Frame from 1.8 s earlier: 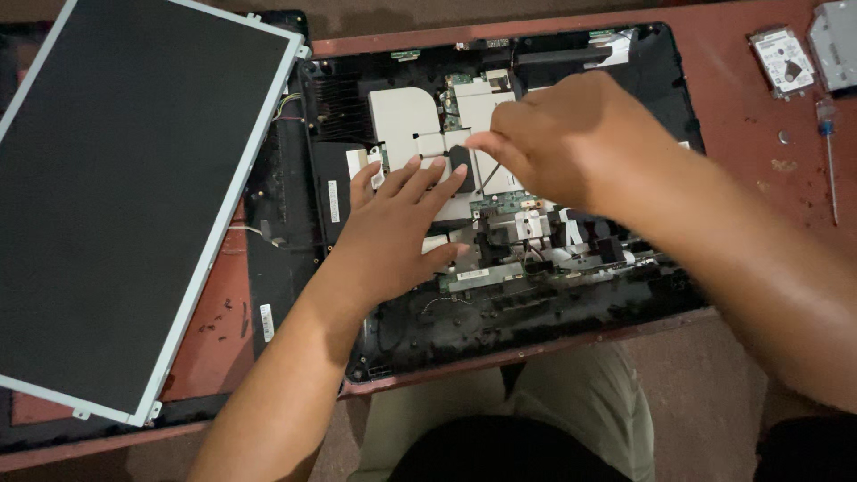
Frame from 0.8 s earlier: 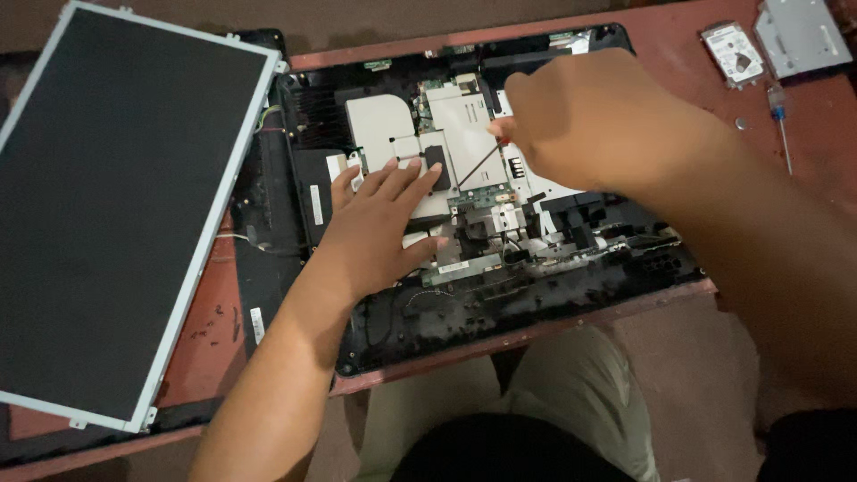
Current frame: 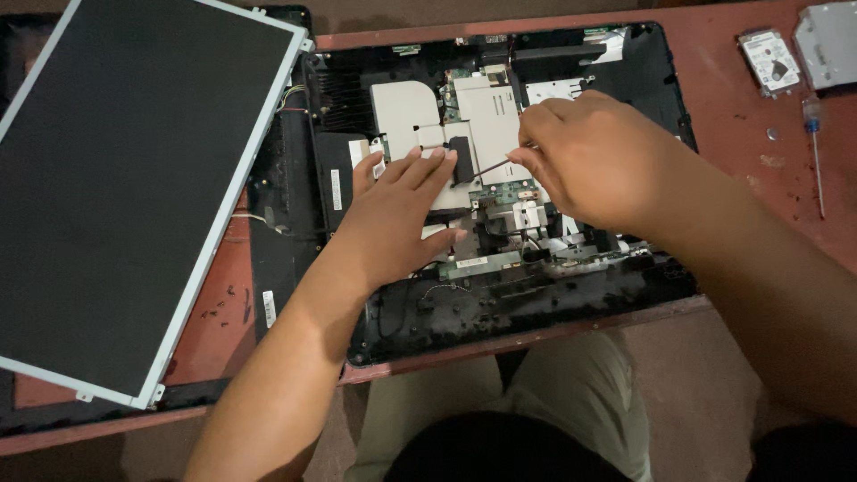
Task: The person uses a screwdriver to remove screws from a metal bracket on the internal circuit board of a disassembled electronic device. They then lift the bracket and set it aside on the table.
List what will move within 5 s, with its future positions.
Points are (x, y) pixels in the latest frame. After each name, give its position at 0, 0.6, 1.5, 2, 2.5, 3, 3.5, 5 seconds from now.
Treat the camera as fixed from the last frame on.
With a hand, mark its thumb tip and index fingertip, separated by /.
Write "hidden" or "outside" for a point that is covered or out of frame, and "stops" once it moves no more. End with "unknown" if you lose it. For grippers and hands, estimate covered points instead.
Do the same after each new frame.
screwdriver with red and clear handle: (513, 159) (451, 133) (468, 139) (479, 118) (474, 126) (478, 145) hidden (630, 179)
silver metal shield bracket with black pad: (451, 143) (451, 143) (451, 143) (451, 143) (451, 143) (451, 143) (451, 143) (500, 94)
left hand: (459, 232)/(451, 157) (466, 175)/(462, 158) (469, 159)/(461, 176) (459, 164)/(473, 169) (459, 162)/(470, 163) (452, 170)/(439, 187) (423, 157)/(402, 104) (388, 114)/(371, 56)
right hand: (517, 157)/(533, 147) (443, 139)/(470, 118) (459, 153)/(443, 125) (435, 123)/(529, 138) (453, 140)/(495, 135) (442, 175)/(466, 100) (557, 143)/(554, 139) (569, 115)/(570, 122)

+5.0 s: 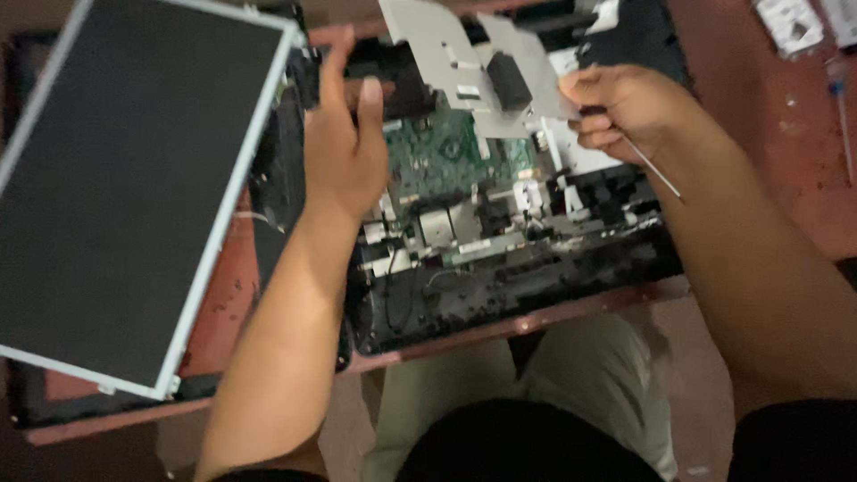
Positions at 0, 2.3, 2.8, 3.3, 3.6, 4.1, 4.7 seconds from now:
silver metal shield bracket with black pad: (490, 70) (477, 128) (465, 123) (462, 126) (459, 127) (461, 126) (449, 130)
left hand: (371, 95)/(353, 39) (456, 160)/(465, 108) (448, 172)/(450, 107) (449, 167)/(457, 112) (453, 171)/(460, 116) (459, 184)/(453, 110) (458, 186)/(444, 118)

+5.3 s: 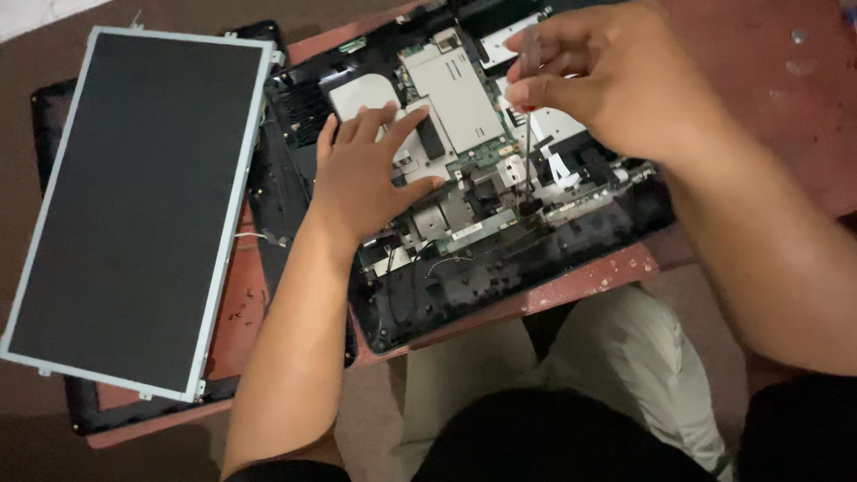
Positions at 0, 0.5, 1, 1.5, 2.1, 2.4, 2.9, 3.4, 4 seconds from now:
screwdriver with red and clear handle: (529, 112) (446, 47) (449, 59) (452, 59) (448, 69) (445, 56) (443, 62) (451, 85) (466, 93)
left hand: (437, 179)/(423, 106) (431, 185)/(427, 136) (430, 187)/(430, 140) stops
right hand: (510, 89)/(513, 64) (448, 25)/(462, 16) (450, 49)/(459, 73) (461, 49)/(471, 49) (454, 62)/(465, 69) (454, 50)/(456, 50) (453, 52)/(456, 49) (459, 84)/(451, 97) (483, 97)/(468, 90)

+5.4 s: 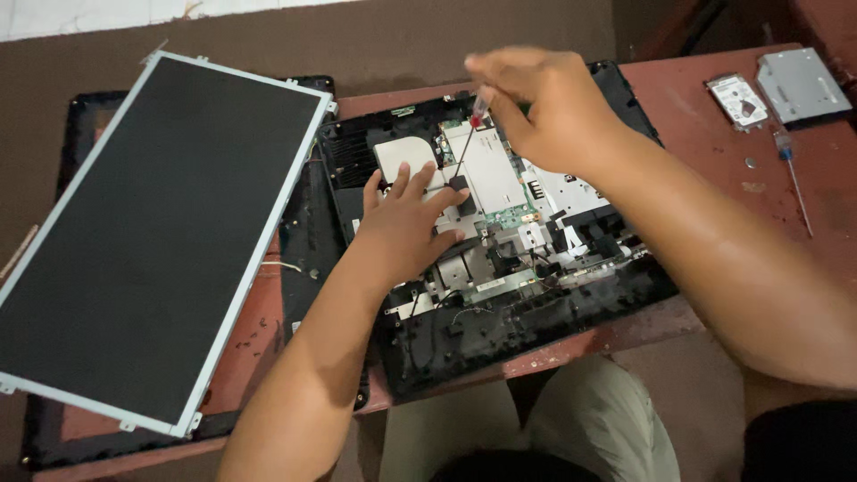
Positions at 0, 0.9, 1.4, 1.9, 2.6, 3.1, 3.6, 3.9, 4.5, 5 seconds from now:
screwdriver with red and clear handle: (474, 125) (477, 143) (464, 131) (467, 133) (452, 127) stops
right hand: (484, 87)/(470, 69) (480, 128)/(476, 135) (459, 110)/(449, 92) (459, 118)/(458, 111) (453, 103)/(425, 72) (443, 101)/(436, 76) (465, 98)/(441, 74) (445, 94)/(441, 74) (440, 102)/(439, 84) (444, 97)/(439, 70)

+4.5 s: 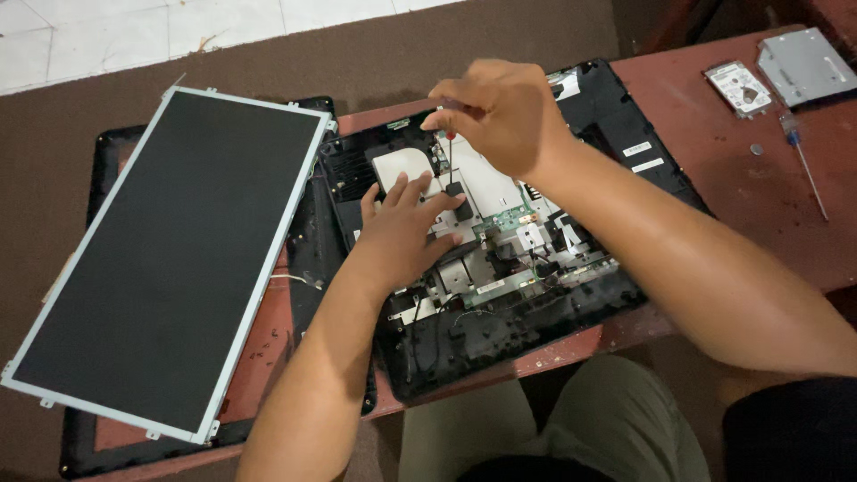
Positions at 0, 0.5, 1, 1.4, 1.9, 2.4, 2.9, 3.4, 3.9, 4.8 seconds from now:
screwdriver with red and clear handle: (450, 138) (451, 140) (445, 140) (443, 132) (464, 141) (482, 122) (551, 169) (542, 176) (532, 186) (519, 179)
left hand: (458, 237)/(457, 207) (457, 237)/(457, 206) (457, 237)/(456, 206) (457, 235)/(456, 205) (457, 236)/(457, 204) (456, 235)/(446, 185) (452, 229)/(419, 174) (463, 230)/(411, 166) (464, 241)/(449, 170) (463, 240)/(465, 194)
right hand: (432, 115)/(431, 98) (436, 111)/(430, 86) (435, 120)/(422, 77) (424, 116)/(429, 100) (464, 121)/(467, 110) (481, 86)/(516, 111) (548, 151)/(544, 158) (503, 189)/(518, 195) (527, 138)/(524, 170) (540, 144)/(524, 169)

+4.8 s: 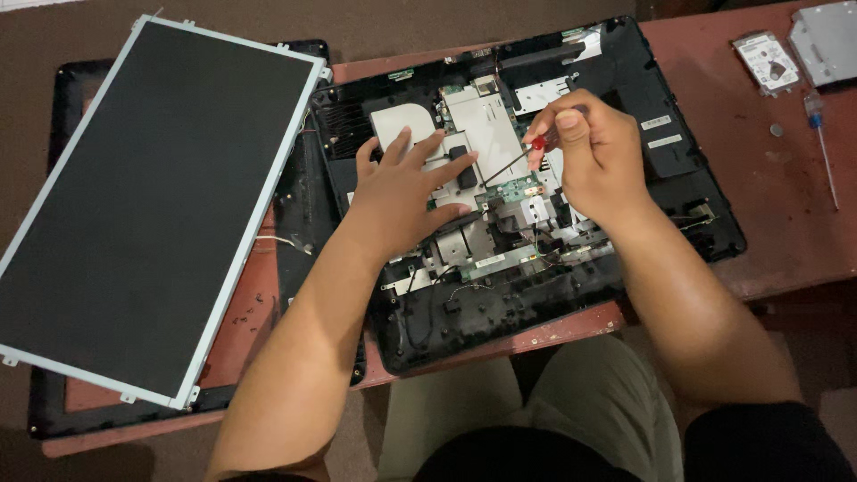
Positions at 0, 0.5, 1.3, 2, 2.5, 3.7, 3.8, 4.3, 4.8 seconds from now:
screwdriver with red and clear handle: (536, 145) (518, 141) (503, 137) (507, 138) (500, 137) (509, 136) stops
right hand: (565, 106)/(541, 134) (518, 113)/(512, 84) (513, 111)/(500, 82) (513, 109)/(501, 79) (492, 111)/(488, 84) (489, 104)/(512, 98) (492, 102)/(513, 78) (497, 101)/(508, 67) (502, 101)/(513, 87)

